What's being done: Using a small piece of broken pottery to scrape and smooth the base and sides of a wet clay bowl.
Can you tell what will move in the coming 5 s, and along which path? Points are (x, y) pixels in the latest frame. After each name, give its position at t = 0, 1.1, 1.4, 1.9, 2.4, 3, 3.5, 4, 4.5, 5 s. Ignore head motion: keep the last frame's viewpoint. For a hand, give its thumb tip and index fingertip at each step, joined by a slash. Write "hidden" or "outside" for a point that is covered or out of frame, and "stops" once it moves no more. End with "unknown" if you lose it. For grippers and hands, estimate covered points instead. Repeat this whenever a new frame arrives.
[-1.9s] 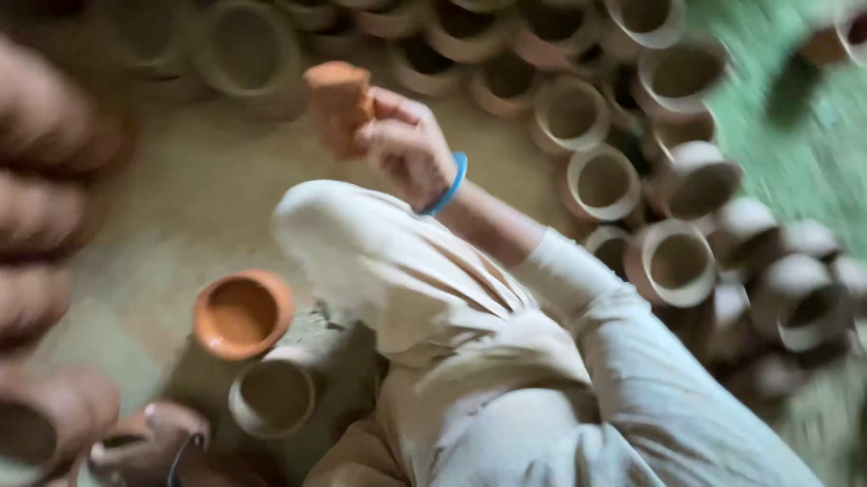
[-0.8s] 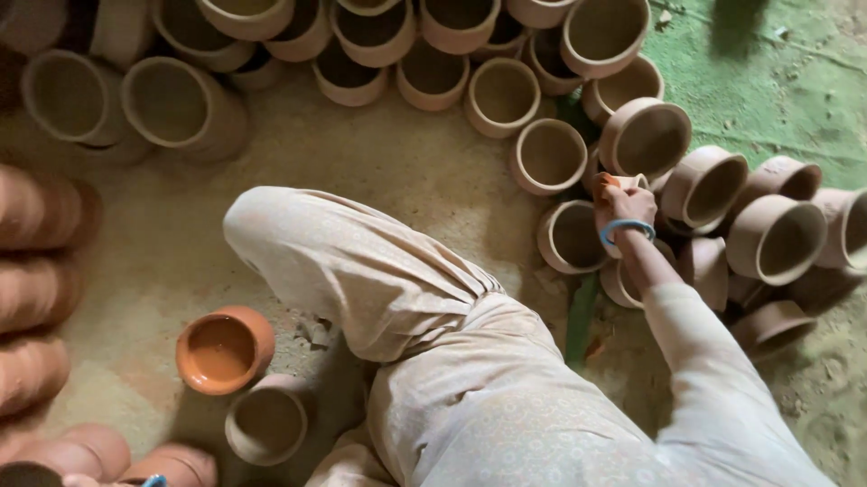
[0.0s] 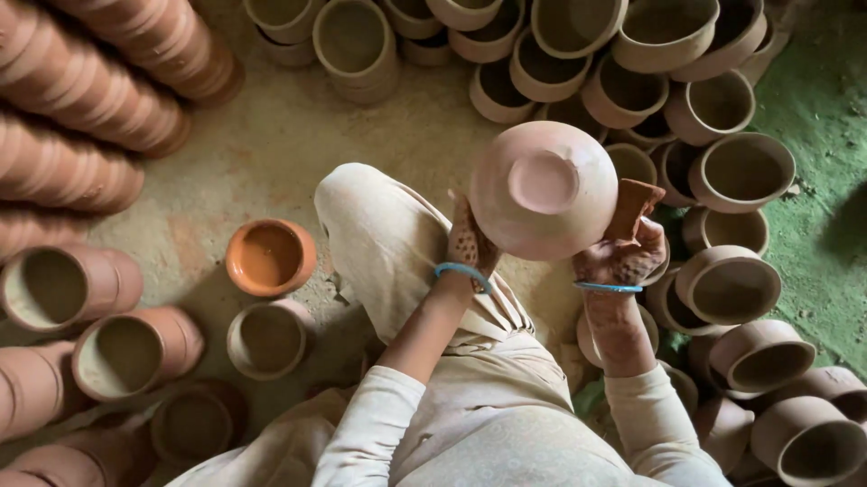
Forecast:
small orange slip-soaked smoothing piece: (633, 207) (267, 284) (253, 283) (228, 292) (174, 372) (164, 341) (187, 306) (170, 287) (206, 417) (206, 379)
shallow round clay bowl: (543, 189) (108, 425) (155, 408) (129, 417) (137, 393) (147, 379) (154, 373) (187, 354) (169, 366) (141, 358)
left hand: (443, 199)/(452, 197) (114, 402)/(120, 419) (144, 396)/(152, 408) (118, 413)/(135, 407) (122, 405)/(126, 385) (128, 396)/(133, 368) (131, 385)/(140, 376) (164, 373)/(168, 367) (153, 375)/(159, 362) (135, 391)/(140, 372)
right hand: (625, 198)/(610, 178) (275, 287)/(261, 258) (254, 291)/(241, 283) (235, 303)/(219, 300) (198, 364)/(157, 350) (197, 356)/(160, 343) (214, 326)/(181, 308) (181, 307)/(156, 281) (253, 412)/(203, 438) (244, 365)/(205, 365)

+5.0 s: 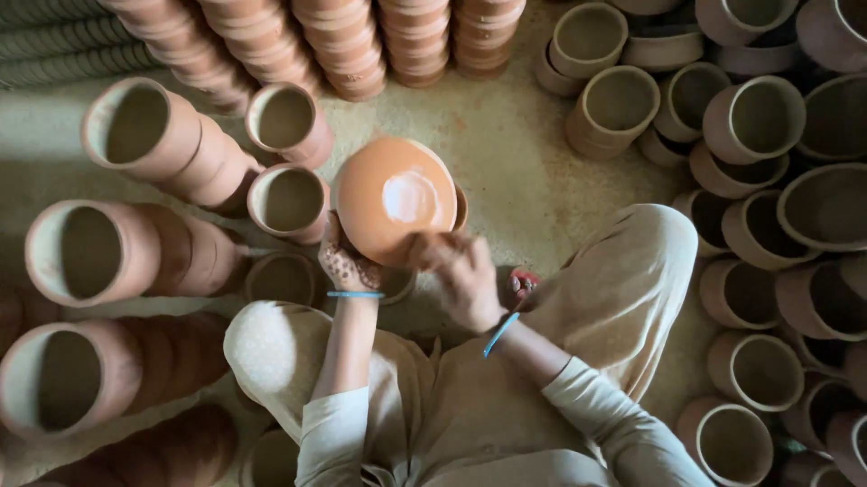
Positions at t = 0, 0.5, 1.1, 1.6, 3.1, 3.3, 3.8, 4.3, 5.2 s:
small orange slip-soaked smoothing piece: (424, 250) (453, 165) (398, 275) (386, 282) (451, 202) (445, 167) (385, 271) (424, 225) (422, 277)
shallow round clay bowl: (396, 202) (415, 223) (398, 204) (395, 202) (404, 221) (408, 222) (406, 211) (418, 250) (427, 248)
left hand: (339, 222)/(351, 212) (347, 222)/(358, 212) (331, 220)/(348, 200) (328, 222)/(342, 203) (335, 226)/(349, 211) (338, 225)/(352, 216) (350, 225)/(365, 210) (354, 219)/(415, 208) (353, 230)/(425, 226)
right hand: (447, 261)/(440, 239) (472, 191)/(460, 157) (420, 297)/(404, 282) (409, 289)/(393, 276) (467, 210)/(460, 188) (457, 193)/(450, 161) (404, 279)/(390, 260) (424, 237)/(434, 216) (437, 288)/(414, 276)

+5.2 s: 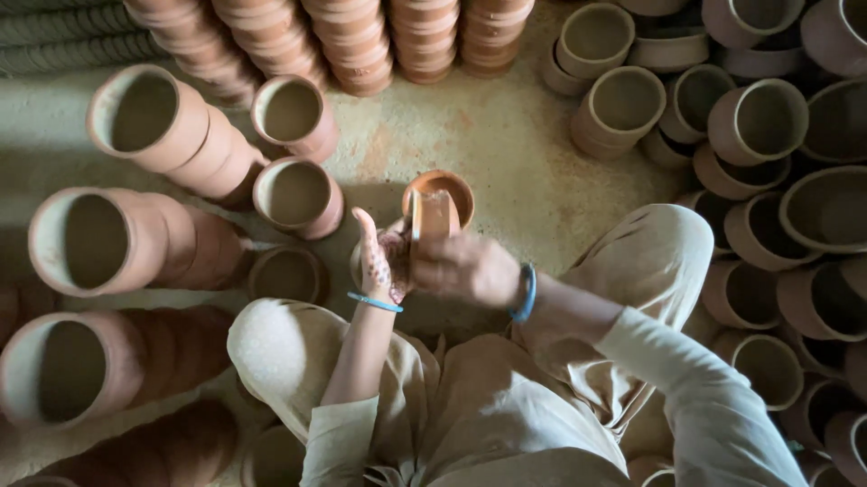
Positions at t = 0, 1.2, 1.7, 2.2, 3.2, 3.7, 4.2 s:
small orange slip-soaked smoothing piece: (425, 260) (445, 227) (453, 202) (444, 218) (440, 256) (444, 219) (447, 216)
shallow round clay bowl: (429, 233) (441, 247) (435, 234) (435, 241) (434, 242) (439, 243) (442, 240)
left hand: (356, 212)/(427, 211) (379, 215)/(442, 213) (376, 214)/(433, 212) (372, 215)/(434, 212) (373, 213)/(437, 209) (375, 219)/(436, 225) (376, 218)/(437, 227)
right hand: (440, 271)/(418, 258) (462, 252)/(436, 237) (469, 232)/(445, 210) (459, 247)/(430, 226) (463, 261)/(437, 246) (461, 245)/(433, 229) (467, 241)/(438, 227)

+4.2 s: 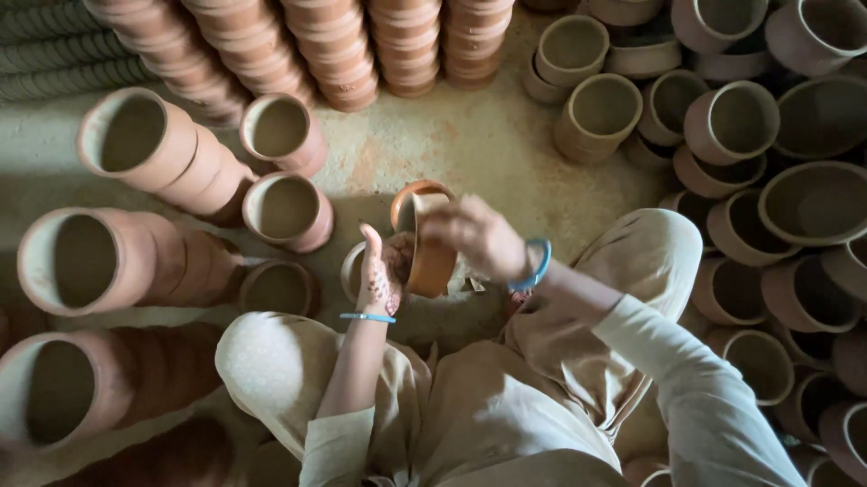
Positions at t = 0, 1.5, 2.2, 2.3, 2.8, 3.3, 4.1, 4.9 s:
small orange slip-soaked smoothing piece: (432, 221) (432, 209) (427, 290) (428, 261) (424, 288) (458, 201) (479, 222) (451, 277)
shallow round clay bowl: (429, 245) (426, 243) (428, 259) (430, 260) (425, 256) (429, 256) (427, 264) (368, 236)
left hand: (364, 225)/(424, 233) (363, 232)/(417, 237) (362, 226)/(429, 224) (370, 230)/(429, 227) (368, 239)/(406, 234) (346, 251)/(394, 246) (326, 263)/(386, 255) (364, 201)/(361, 212)
right hand: (454, 244)/(424, 231) (448, 234)/(421, 216) (447, 303)/(417, 299) (448, 275)/(422, 266) (443, 298)/(413, 292) (458, 210)/(452, 191) (475, 215)/(466, 204) (455, 286)/(443, 269)

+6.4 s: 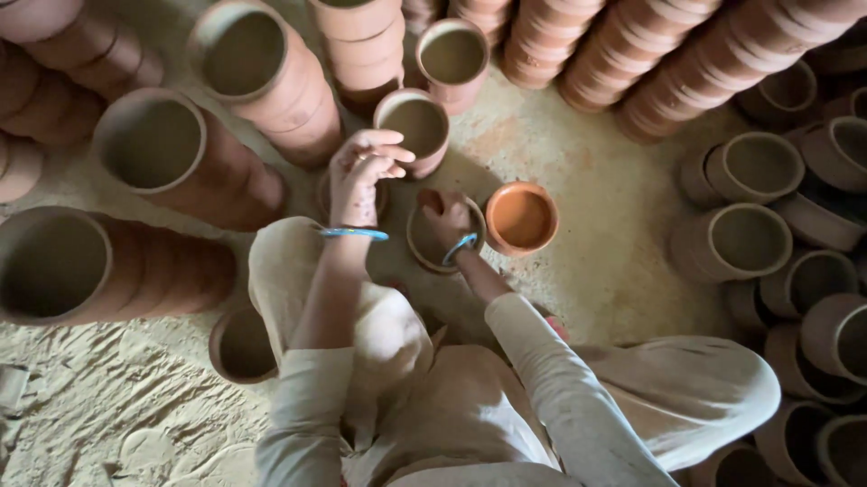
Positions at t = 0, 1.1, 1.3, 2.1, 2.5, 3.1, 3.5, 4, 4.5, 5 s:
small orange slip-soaked smoothing piece: (431, 203) (431, 195) (484, 194) (434, 185) (495, 257) (645, 242) (640, 239) (640, 246) (642, 247) (629, 243)
shallow round clay bowl: (446, 234) (446, 234) (446, 234) (446, 234) (446, 234) (454, 223) (458, 222) (456, 220) (393, 187) (351, 181)
left hand: (387, 156)/(396, 139) (386, 151)/(396, 132) (387, 149)/(396, 127) (388, 148)/(395, 125) (459, 179)/(465, 172) (470, 230)/(471, 225) (478, 262)/(472, 254) (475, 242)/(474, 238) (404, 175)/(385, 171) (372, 197)/(366, 181)
right hand: (427, 207)/(435, 191) (428, 206)/(420, 198) (478, 213)/(468, 192) (433, 196)/(427, 183) (494, 259)/(494, 244) (647, 253)/(659, 235) (647, 249)/(664, 228) (650, 258)/(667, 238) (649, 259)/(666, 237) (639, 255)/(655, 234)

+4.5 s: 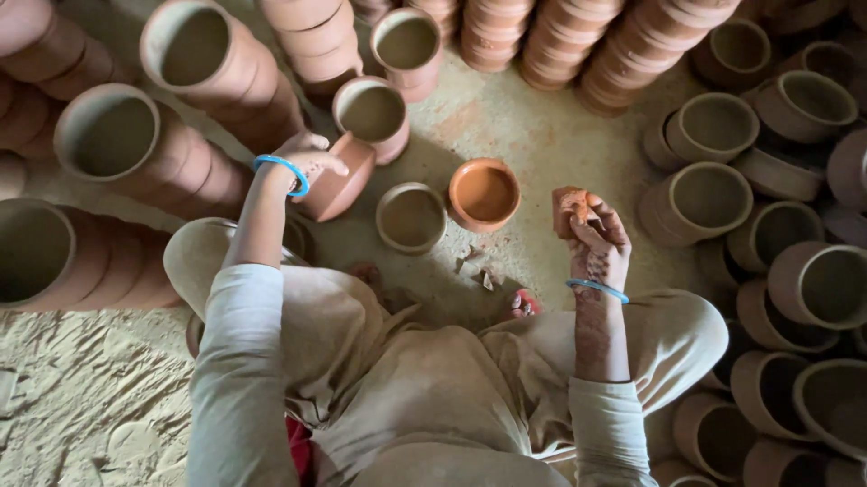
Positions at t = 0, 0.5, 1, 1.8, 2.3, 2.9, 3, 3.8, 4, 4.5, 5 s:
small orange slip-soaked smoothing piece: (570, 211) (559, 209) (607, 212) (711, 470) outside outside outside outside (724, 361) (596, 284) (522, 247)
shallow round clay bowl: (333, 177) (304, 178) (313, 171) hidden hidden (318, 156) stops
pale grey-brown clay bowl: hidden hidden hidden outside outside outside outside outside (626, 276) (520, 252) (505, 236)
left hand: (343, 165)/(327, 162) (327, 192)/(321, 177) (344, 180)/(339, 180) (447, 135)/(444, 121) (482, 139)/(482, 128) (460, 136)/(458, 129) (462, 137)/(461, 128) (495, 168)/(496, 169) (506, 204)/(522, 228) (481, 220)/(509, 227) (459, 196)/(478, 200)
right hand: (577, 222)/(592, 199) (569, 220)/(582, 198) (622, 226)/(625, 214) (706, 472)/(716, 485) outside outside outside (704, 370)/(686, 359) (690, 329)/(672, 318) (608, 296)/(597, 274) (524, 260)/(543, 235)

